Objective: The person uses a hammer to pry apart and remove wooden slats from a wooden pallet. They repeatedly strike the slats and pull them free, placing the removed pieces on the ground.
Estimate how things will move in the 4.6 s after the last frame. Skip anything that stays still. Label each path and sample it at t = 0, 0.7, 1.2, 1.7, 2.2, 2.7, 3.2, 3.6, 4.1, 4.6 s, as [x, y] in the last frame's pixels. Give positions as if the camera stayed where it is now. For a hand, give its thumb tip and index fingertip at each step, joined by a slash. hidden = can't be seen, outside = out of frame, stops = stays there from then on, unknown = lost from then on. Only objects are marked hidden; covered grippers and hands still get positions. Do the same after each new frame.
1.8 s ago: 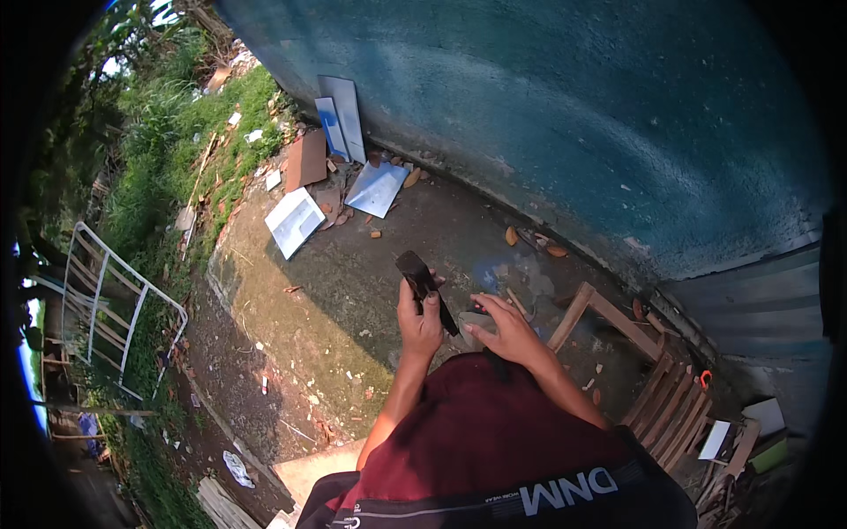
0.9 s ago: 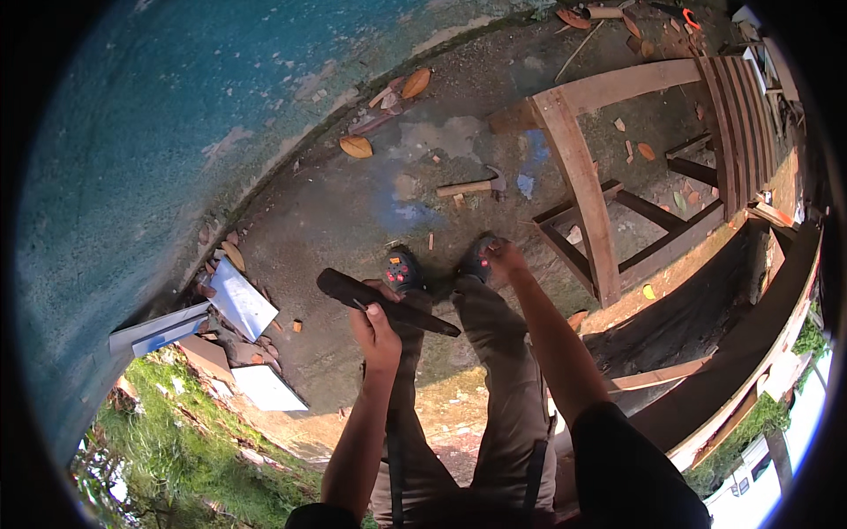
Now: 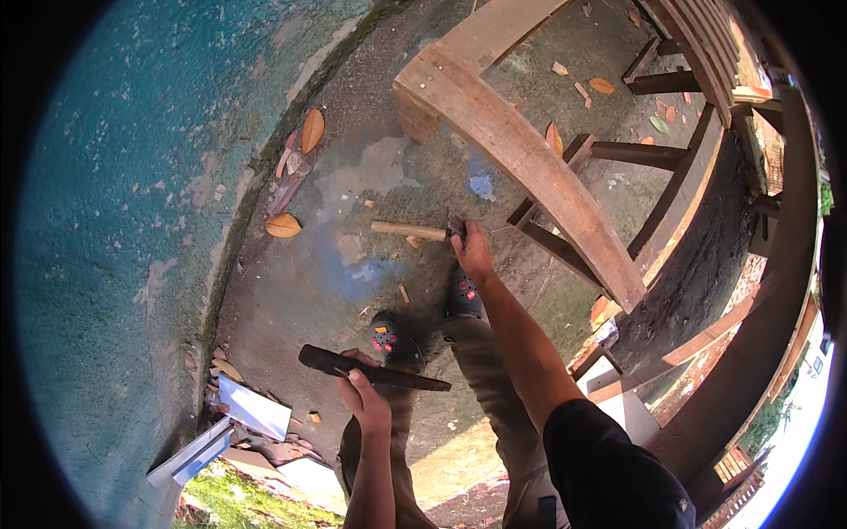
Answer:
claw hammer with wooden handle: [421, 231] [673, 514] hidden hidden hidden hidden hidden hidden hidden hidden
right hand: [452, 236]/[462, 224] [687, 510]/[672, 503] unknown

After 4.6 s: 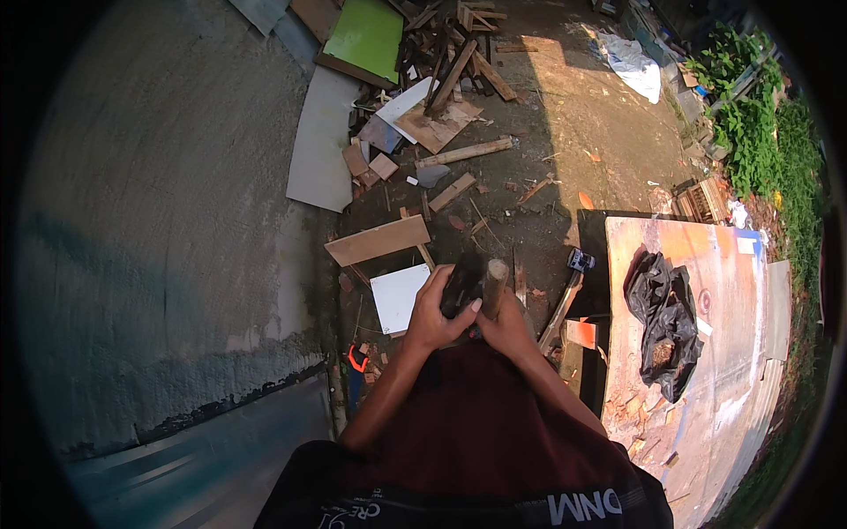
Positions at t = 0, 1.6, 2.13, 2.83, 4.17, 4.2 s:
long dark wooden slat: [462, 288] [430, 185] [423, 149] [402, 125] [615, 294] [616, 301]
claw hammer with wooden handle: [492, 294] [439, 180] [433, 142] [415, 117] [531, 439] [515, 447]
short light-brown wooden board: [451, 192] [450, 193] [432, 162] [480, 117] hidden hidden
left hand: [479, 300]/[465, 268] [444, 179]/[438, 180] [437, 141]/[431, 143] [419, 117]/[416, 117] [613, 325]/[614, 320] [612, 328]/[613, 322]
right hand: [476, 310]/[481, 281] [471, 196]/[466, 187] [445, 175]/[455, 190] [488, 134]/[486, 146] [541, 416]/[538, 411] [528, 429]/[525, 422]

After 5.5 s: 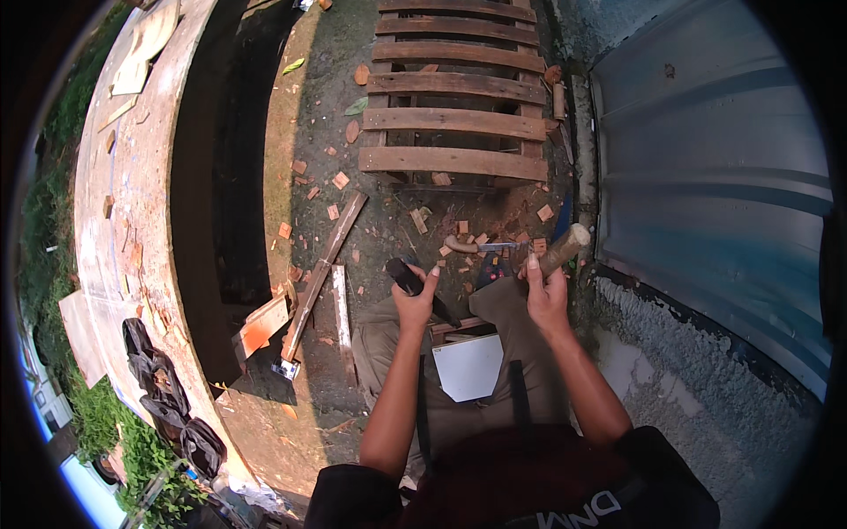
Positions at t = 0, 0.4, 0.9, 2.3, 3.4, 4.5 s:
long dark wooden slat: [418, 290] [450, 237] [469, 248] [454, 190] [483, 152] [497, 158]
claw hammer with wooden handle: [552, 257] [513, 237] [514, 261] [504, 224] [511, 222] [520, 271]
left hand: [435, 268]/[425, 281] [461, 219]/[452, 227] [460, 239]/[472, 233] [445, 252]/[451, 255] [451, 189]/[415, 172] [524, 166]/[514, 155]
right hand: [528, 262]/[525, 265] [499, 233]/[498, 233] [498, 262]/[495, 263] [514, 209]/[508, 218] [502, 220]/[507, 219] [515, 267]/[516, 264]

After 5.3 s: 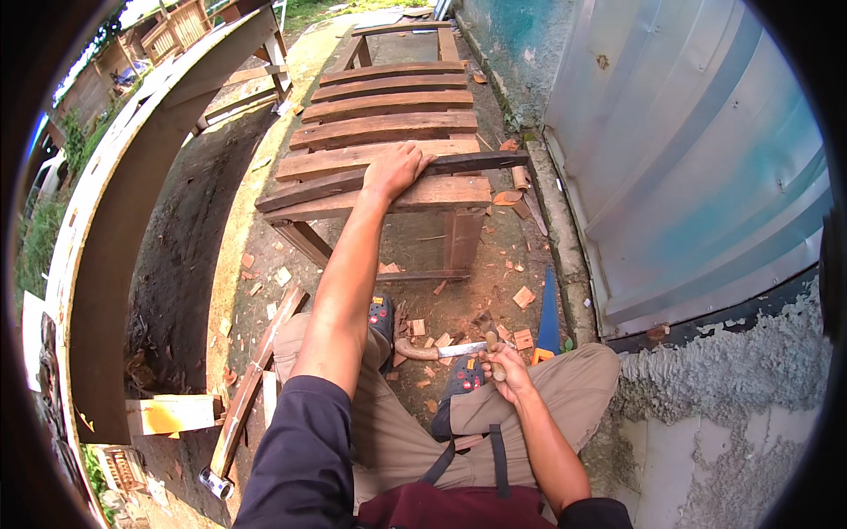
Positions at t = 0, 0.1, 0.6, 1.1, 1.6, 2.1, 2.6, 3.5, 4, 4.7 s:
long dark wooden slat: [390, 173] [390, 174] [398, 177] [388, 185] [389, 188] [388, 190] [390, 191] stops
claw hammer with wooden handle: [495, 356] [496, 356] [496, 345] [509, 336] [554, 242] [586, 163] [609, 167] [591, 173] [609, 165] [619, 153]
left hand: [430, 158]/[415, 159] [429, 158]/[413, 159] [440, 178]/[413, 169] [463, 185]/[439, 171] [473, 189]/[448, 176] stops
right hand: [489, 356]/[493, 348] [490, 357]/[493, 348] [495, 347]/[500, 329] [512, 340]/[502, 331] [547, 262]/[535, 277] [584, 183]/[567, 206] [593, 185]/[573, 208] [589, 193]/[570, 216] [593, 188]/[577, 216] [619, 172]/[596, 204]

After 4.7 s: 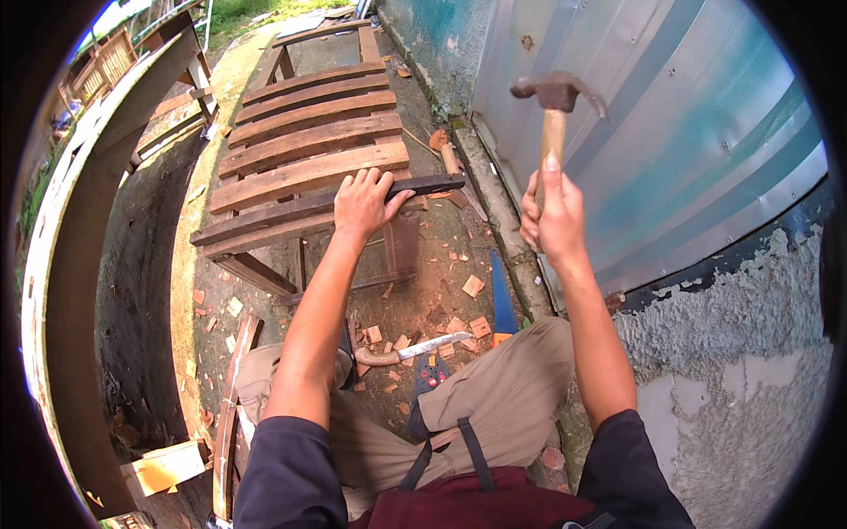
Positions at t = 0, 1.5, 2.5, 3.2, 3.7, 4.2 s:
long dark wooden slat: [328, 204] [332, 197] [333, 200] [356, 175] [368, 227] [404, 199]
claw hammer with wooden handle: [552, 139] [498, 202] [493, 175] [456, 304] [464, 317] [543, 334]
left hand: [409, 194]/[386, 184] [419, 193]/[394, 183] [416, 192]/[391, 182] [407, 153]/[383, 165] [417, 210]/[390, 213] [303, 193]/[306, 198]
right hand: [553, 159]/[532, 193] [499, 213]/[499, 240] [486, 197]/[486, 227] [465, 322]/[460, 350] [483, 336]/[478, 370] [561, 370]/[539, 401]

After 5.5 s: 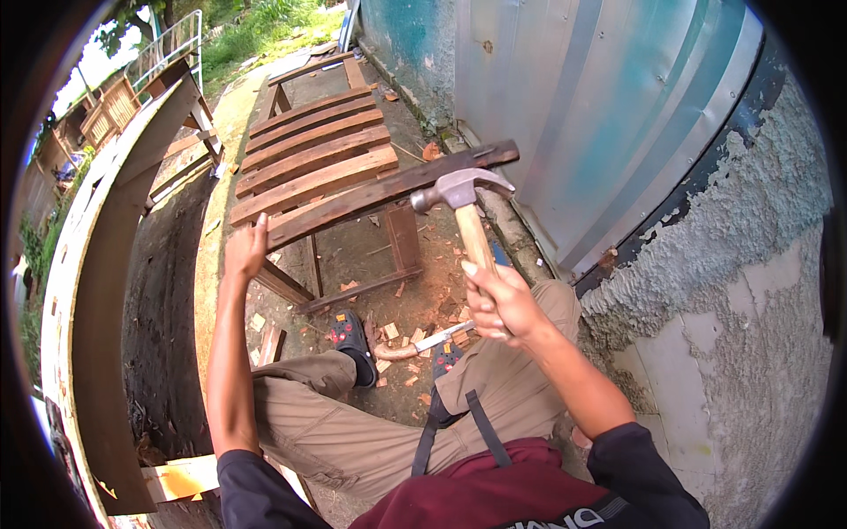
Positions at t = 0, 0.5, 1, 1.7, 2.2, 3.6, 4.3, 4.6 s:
long dark wooden slat: [377, 194] [361, 213] [364, 210] [361, 193] [352, 213] [380, 238] [438, 284] [439, 274]
claw hammer with wooden handle: [472, 235] [472, 239] [495, 226] [425, 306] [438, 319] [438, 304] [450, 350] [448, 347]
left hand: [262, 216]/[257, 248] [268, 226]/[259, 256] [259, 238]/[256, 269] [371, 249]/[378, 286] [355, 257]/[383, 297] [343, 291]/[355, 343] [363, 315]/[355, 359] [356, 310]/[356, 353]
right hand: [471, 266]/[471, 288] [470, 260]/[481, 275] [482, 246]/[489, 256] [426, 330]/[433, 323] [439, 343]/[448, 339] [440, 328]/[450, 335] [477, 359]/[492, 367] [476, 354]/[487, 367]

